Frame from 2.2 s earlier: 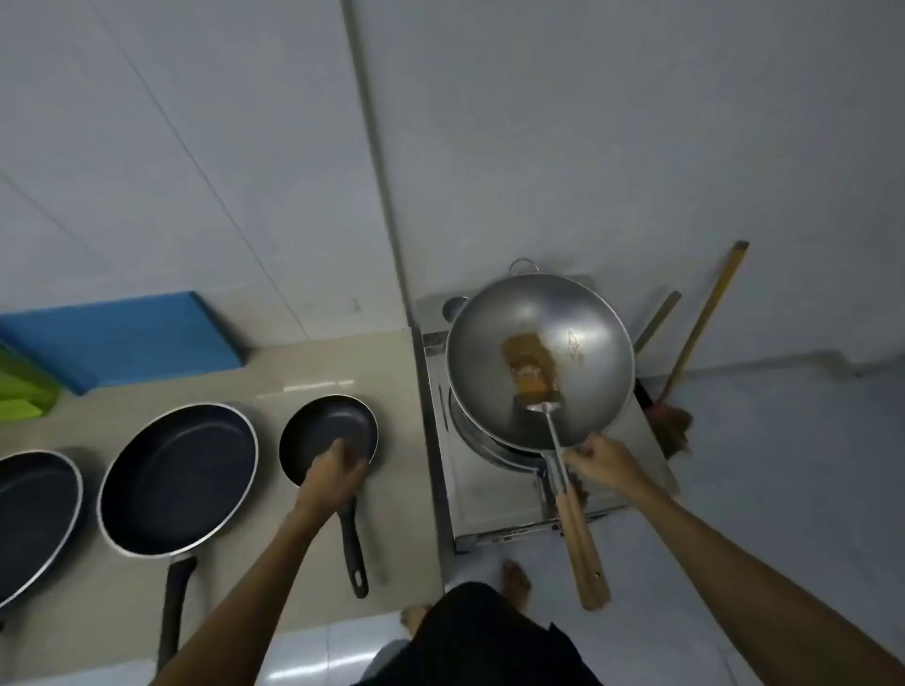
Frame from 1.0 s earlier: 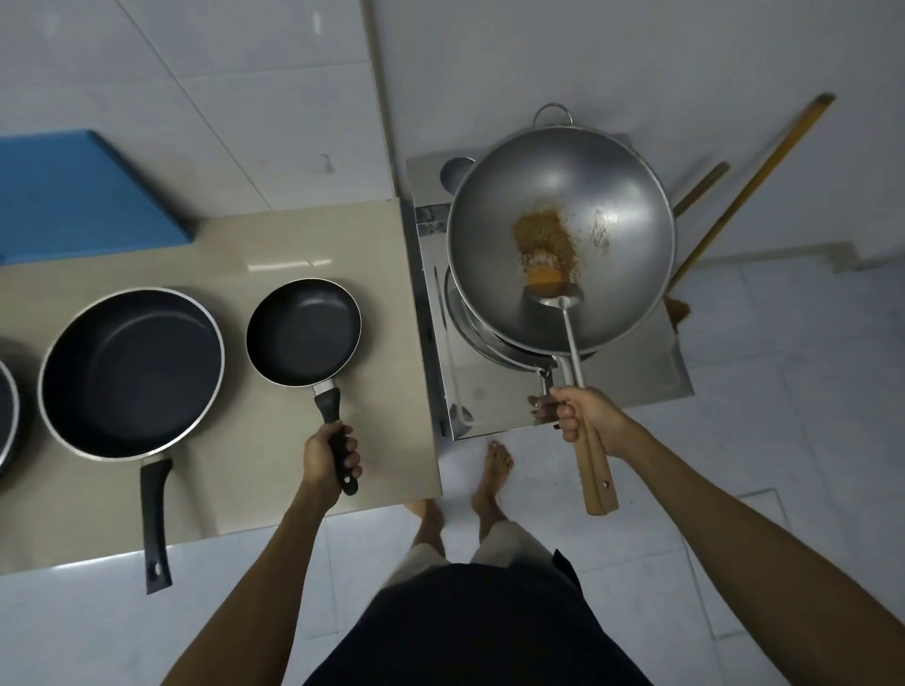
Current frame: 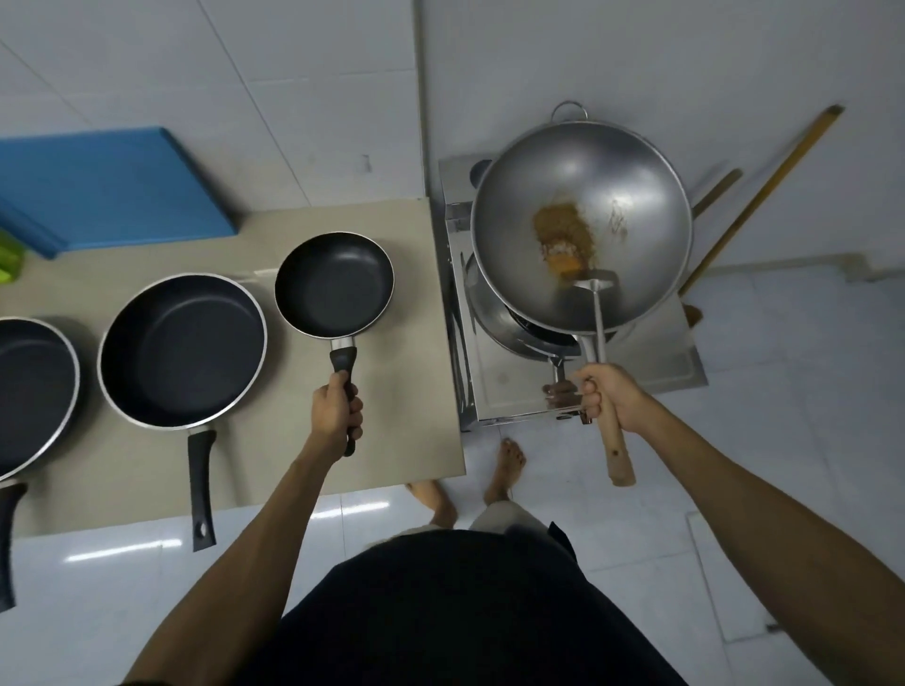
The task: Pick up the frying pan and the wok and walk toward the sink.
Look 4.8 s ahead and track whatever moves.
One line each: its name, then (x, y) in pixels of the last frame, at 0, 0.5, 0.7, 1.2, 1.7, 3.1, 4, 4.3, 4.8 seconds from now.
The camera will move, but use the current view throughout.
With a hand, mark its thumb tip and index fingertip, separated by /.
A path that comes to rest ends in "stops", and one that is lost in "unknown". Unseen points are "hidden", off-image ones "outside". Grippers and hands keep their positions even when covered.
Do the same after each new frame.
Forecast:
small black frying pan: (335, 286) (294, 278) (254, 293) (91, 427) outside outside outside outside outside
steel wok with spatula: (581, 228) (540, 202) (504, 207) (321, 267) outside outside outside outside outside
left hand: (345, 379)/(351, 395) (314, 374)/(322, 397) (292, 386)/(306, 410) (183, 501)/(208, 521) outside outside outside outside outside
right hand: (580, 380)/(585, 380) (537, 365)/(550, 374) (513, 367)/(528, 376) (405, 421)/(417, 426) (157, 501)/(160, 508) outside outside outside outside

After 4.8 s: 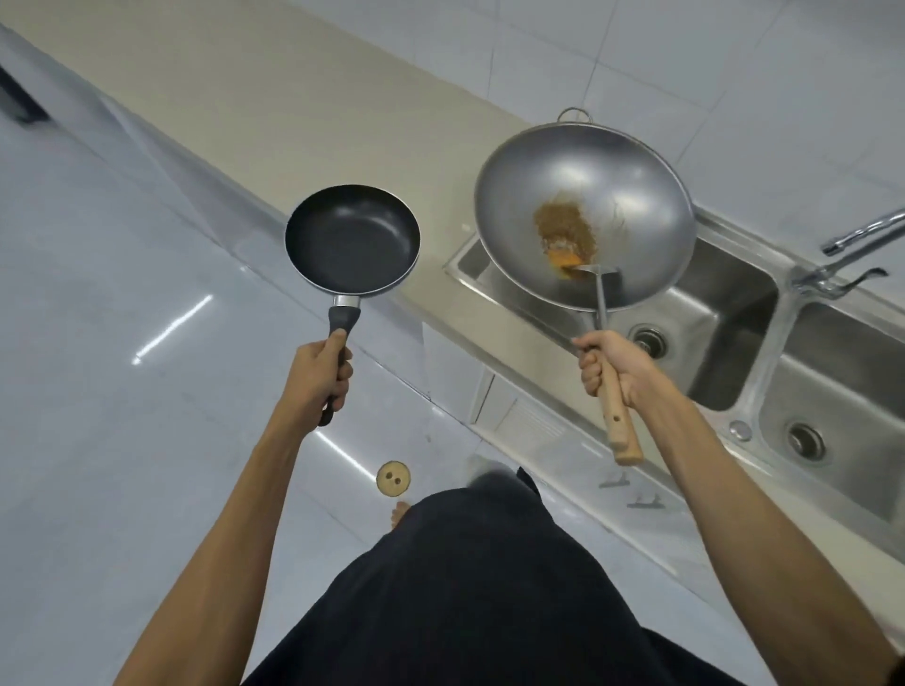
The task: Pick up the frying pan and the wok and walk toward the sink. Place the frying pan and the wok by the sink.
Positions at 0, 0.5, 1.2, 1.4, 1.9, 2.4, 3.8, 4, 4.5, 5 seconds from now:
small black frying pan: (352, 240) (374, 160) (400, 126) (405, 118) (415, 122) (418, 129) (384, 107) (386, 105) stops
left hand: (341, 332)/(347, 360) (339, 224)/(336, 247) (349, 169)/(339, 187) (352, 160)/(340, 177) (362, 164)/(352, 181) (367, 170)/(356, 188) (340, 145)/(330, 154) (342, 138)/(332, 147) (349, 129)/(340, 135) (350, 139)/(341, 150)
right hand: (571, 347)/(586, 349) (533, 306)/(542, 306) (518, 271)/(520, 268) (516, 268)/(518, 265) (512, 265)/(513, 263) (504, 276)/(499, 273) (456, 223)/(489, 226) (432, 206)/(464, 206) (388, 193)/(425, 193) (389, 200)/(427, 199)

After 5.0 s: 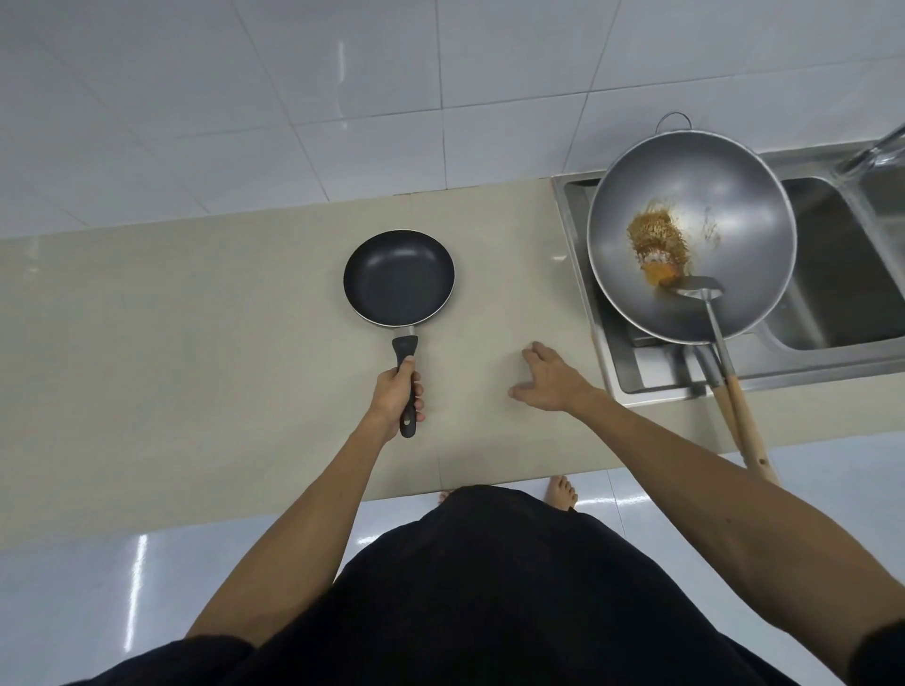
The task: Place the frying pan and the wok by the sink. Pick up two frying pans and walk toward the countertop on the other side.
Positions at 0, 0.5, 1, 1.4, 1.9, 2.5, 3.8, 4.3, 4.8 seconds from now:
left hand: (412, 361)/(418, 382) (411, 359)/(411, 379) (440, 297)/(415, 274) (659, 288)/(638, 265) outside outside outside outside outside
right hand: (513, 390)/(530, 349) (511, 391)/(529, 355) (567, 313)/(590, 293) (795, 309)/(772, 309) outside outside outside outside outside

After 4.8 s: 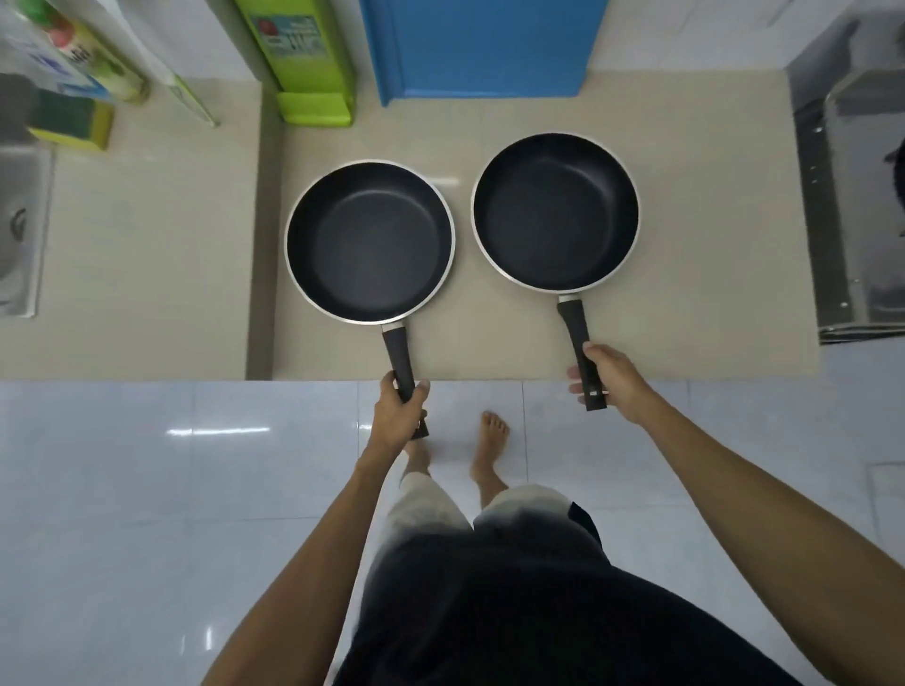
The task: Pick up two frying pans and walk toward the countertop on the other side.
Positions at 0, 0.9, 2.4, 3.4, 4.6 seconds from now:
large black frying pan: (371, 242) (367, 240) outside outside outside
large black frying pan: (556, 214) (556, 210) (14, 262) outside outside
left hand: (424, 382)/(402, 375) (403, 366)/(417, 384) outside outside outside
right hand: (584, 344)/(576, 358) (576, 333)/(577, 358) (89, 401)/(150, 401) outside outside

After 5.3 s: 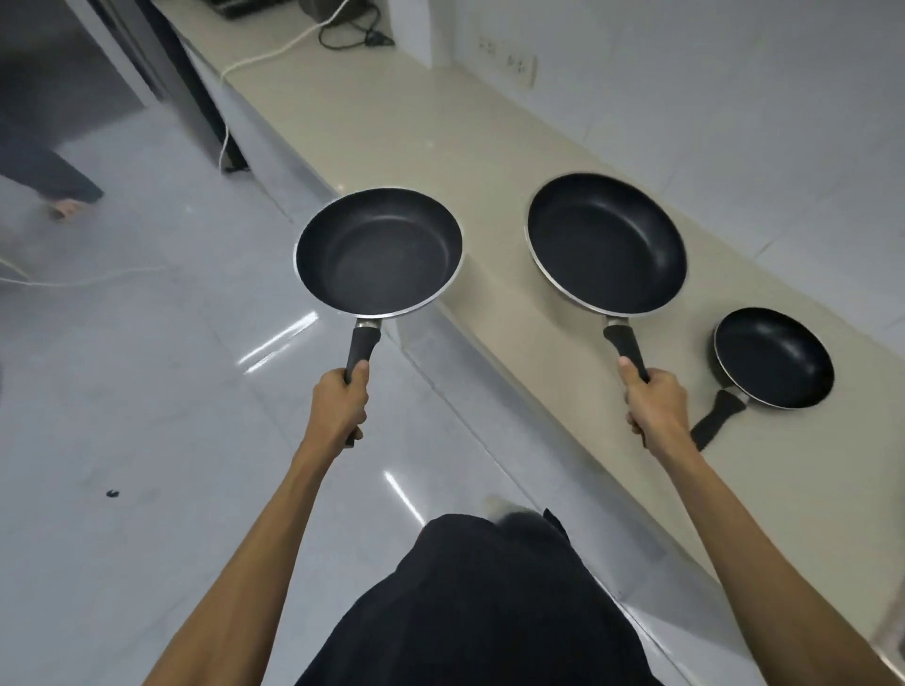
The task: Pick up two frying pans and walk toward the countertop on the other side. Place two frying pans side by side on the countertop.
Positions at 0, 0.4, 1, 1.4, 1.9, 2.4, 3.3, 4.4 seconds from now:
large black frying pan: (379, 252) (454, 160) (496, 129) (490, 103) (469, 98) (458, 101) stops
large black frying pan: (607, 245) (626, 211) (623, 210) (604, 202) (575, 193) (567, 192) (563, 191) (563, 182)
left hand: (361, 363)/(363, 391) (418, 246)/(410, 271) (441, 195)/(426, 215) (427, 160)/(410, 175) (408, 149)/(392, 167) (401, 152)/(384, 169) (399, 159)/(383, 176) (404, 157)/(395, 172)
right hand: (625, 359)/(625, 392) (619, 307)/(613, 338) (591, 294)/(582, 322) (558, 274)/(545, 301) (526, 259)/(513, 286) (506, 253)/(498, 278) (499, 251)/(493, 275) (500, 238)/(495, 266)

